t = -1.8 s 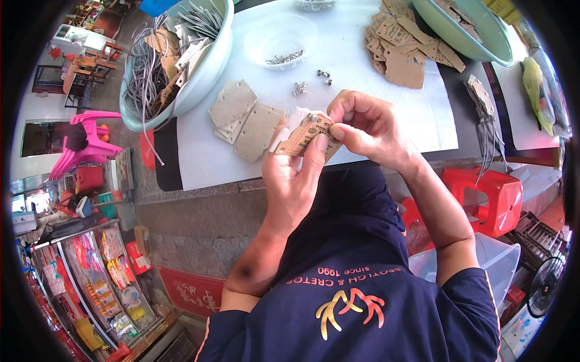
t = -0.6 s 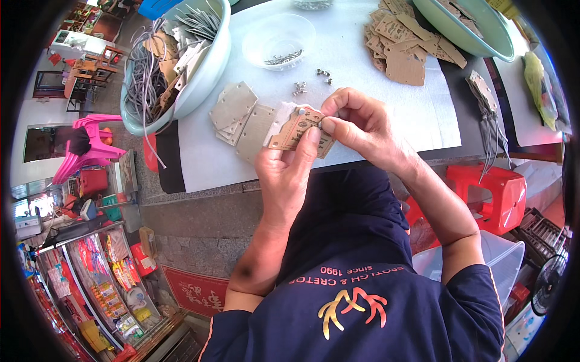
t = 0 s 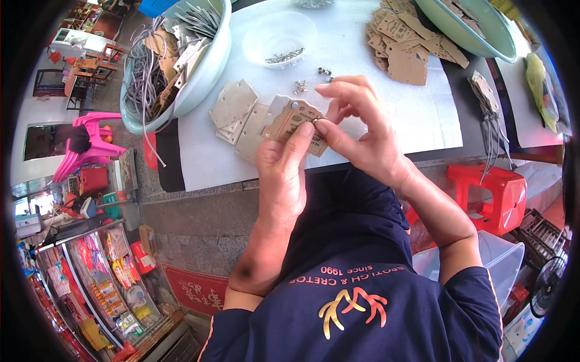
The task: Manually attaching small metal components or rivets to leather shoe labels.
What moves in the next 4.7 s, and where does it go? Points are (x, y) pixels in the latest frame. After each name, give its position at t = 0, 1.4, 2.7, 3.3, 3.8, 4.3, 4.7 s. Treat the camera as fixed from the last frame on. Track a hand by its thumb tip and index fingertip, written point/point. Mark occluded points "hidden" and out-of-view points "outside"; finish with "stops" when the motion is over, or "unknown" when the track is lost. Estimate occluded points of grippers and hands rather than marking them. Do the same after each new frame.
tan printed leather label with backing: (294, 124) (288, 113) (289, 115) (314, 120) (308, 117) stops
left hand: (304, 130)/(306, 109) (292, 111)/(303, 105) (293, 118)/(295, 102) (311, 121)/(319, 102) (306, 116)/(313, 98) (305, 115)/(310, 98) (310, 116)/(310, 98)
right hand: (321, 124)/(320, 99) (342, 185)/(344, 182) (370, 190)/(362, 197) (380, 99)/(365, 105) (370, 111)/(369, 105) (373, 98)/(373, 94) (370, 108)/(374, 103)

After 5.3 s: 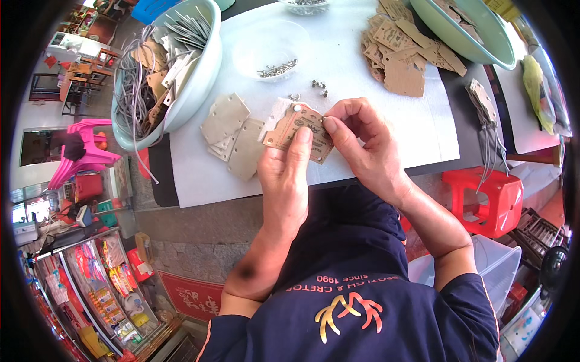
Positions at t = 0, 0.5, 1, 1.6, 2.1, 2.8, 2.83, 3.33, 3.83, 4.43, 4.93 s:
tan printed leather label with backing: (298, 129) (296, 129) (295, 130) (296, 132) (297, 133) (298, 138) (298, 138) (295, 137) (296, 139) (300, 145) (298, 140)
small silver rivet cap: (324, 119) (320, 116) (321, 121) (323, 123) (325, 123) (325, 128) (325, 128) (322, 126) (322, 130) stops
left hand: (304, 132)/(306, 112) (303, 127)/(308, 112) (311, 129)/(312, 113) (318, 132)/(322, 119) (313, 132)/(311, 119) (318, 137)/(313, 124) (318, 137)/(313, 125) (316, 136)/(311, 126) (315, 138)/(312, 127) (320, 140)/(316, 128) (315, 139)/(317, 130)
right hand: (327, 126)/(329, 122) (326, 123)/(326, 119) (328, 129)/(332, 124) (326, 131)/(328, 123) (332, 128)/(327, 120) (332, 134)/(330, 130) stops

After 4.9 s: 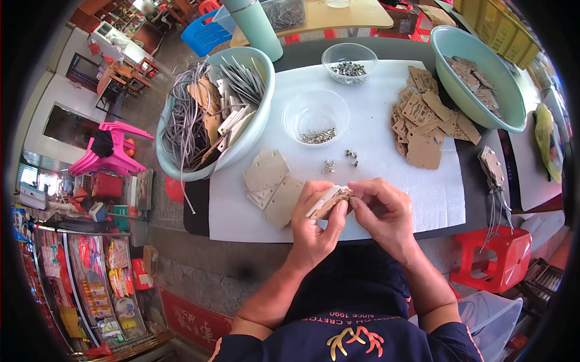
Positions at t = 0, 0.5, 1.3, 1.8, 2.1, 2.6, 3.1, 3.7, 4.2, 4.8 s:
right hand: (354, 201)/(353, 188) (351, 196)/(353, 189) (355, 201)/(360, 196) stops

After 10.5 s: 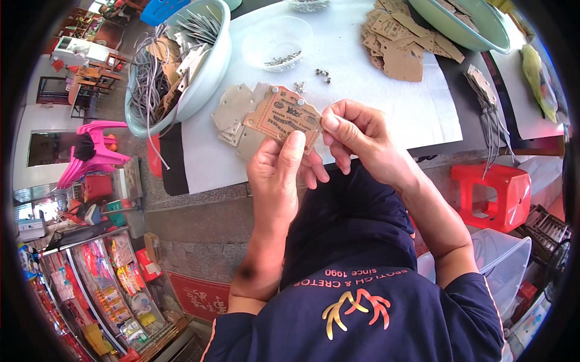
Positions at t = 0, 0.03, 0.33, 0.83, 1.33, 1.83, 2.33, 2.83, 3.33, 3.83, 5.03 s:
tan printed leather label with backing: (284, 118) (284, 118) (283, 129) (271, 144) (269, 151) (270, 150) (259, 127) (274, 106) (280, 105) (277, 103) (281, 108)
small silver rivet cap: (300, 102) (300, 102) (297, 114) (289, 137) (287, 144) (289, 142) (272, 112) (291, 92) stops
small silver rivet post: hidden hidden hidden hidden (297, 89) (301, 97) (307, 106) (315, 109) (321, 108) hidden hidden
left hand: (294, 134)/(309, 135) (292, 135)/(309, 135) (302, 141)/(313, 140) (302, 158)/(303, 156) (293, 162)/(295, 156) (295, 162)/(298, 157) (282, 138)/(292, 133) (296, 122)/(303, 116) (301, 122)/(306, 117) (300, 120)/(303, 112) (308, 120)/(314, 113)
right hand: (328, 115)/(321, 131) (327, 116)/(320, 131) (323, 131)/(320, 137) (316, 152)/(317, 144) (310, 89)/(313, 86) (303, 95)/(306, 92) (312, 104)/(315, 113) (321, 111)/(317, 126) (332, 109)/(330, 128) (324, 112)/(317, 120) (322, 105)/(317, 113)

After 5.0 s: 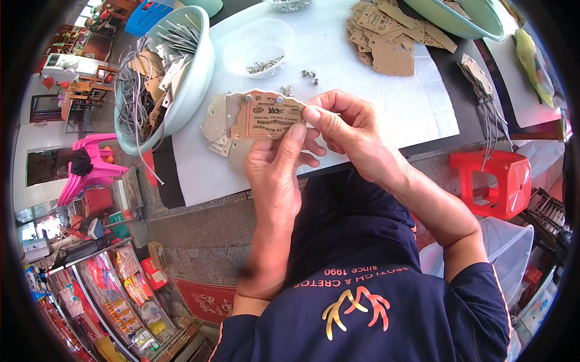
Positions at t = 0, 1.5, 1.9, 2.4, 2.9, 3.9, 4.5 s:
tan printed leather label with backing: (267, 116) (272, 129) (272, 129) (271, 129) (274, 127) (279, 125) (283, 127)
small silver rivet cap: (279, 100) (282, 115) (283, 115) (281, 115) (283, 111) (292, 110) (296, 110)
small silver rivet cap: (314, 81) (314, 81) (316, 82) (328, 78) hidden hidden (318, 132)
left hand: (296, 126)/(302, 117) (297, 138)/(303, 133) (294, 138)/(301, 130) (298, 139)/(303, 133) (298, 136)/(302, 130) (305, 137)/(309, 131) (308, 136)/(314, 130)
right hand: (309, 110)/(305, 117) (335, 77)/(336, 71) (330, 82)/(324, 76) (337, 77)/(340, 73) (362, 80)/(356, 73) (353, 89)/(354, 84) (324, 135)/(331, 135)

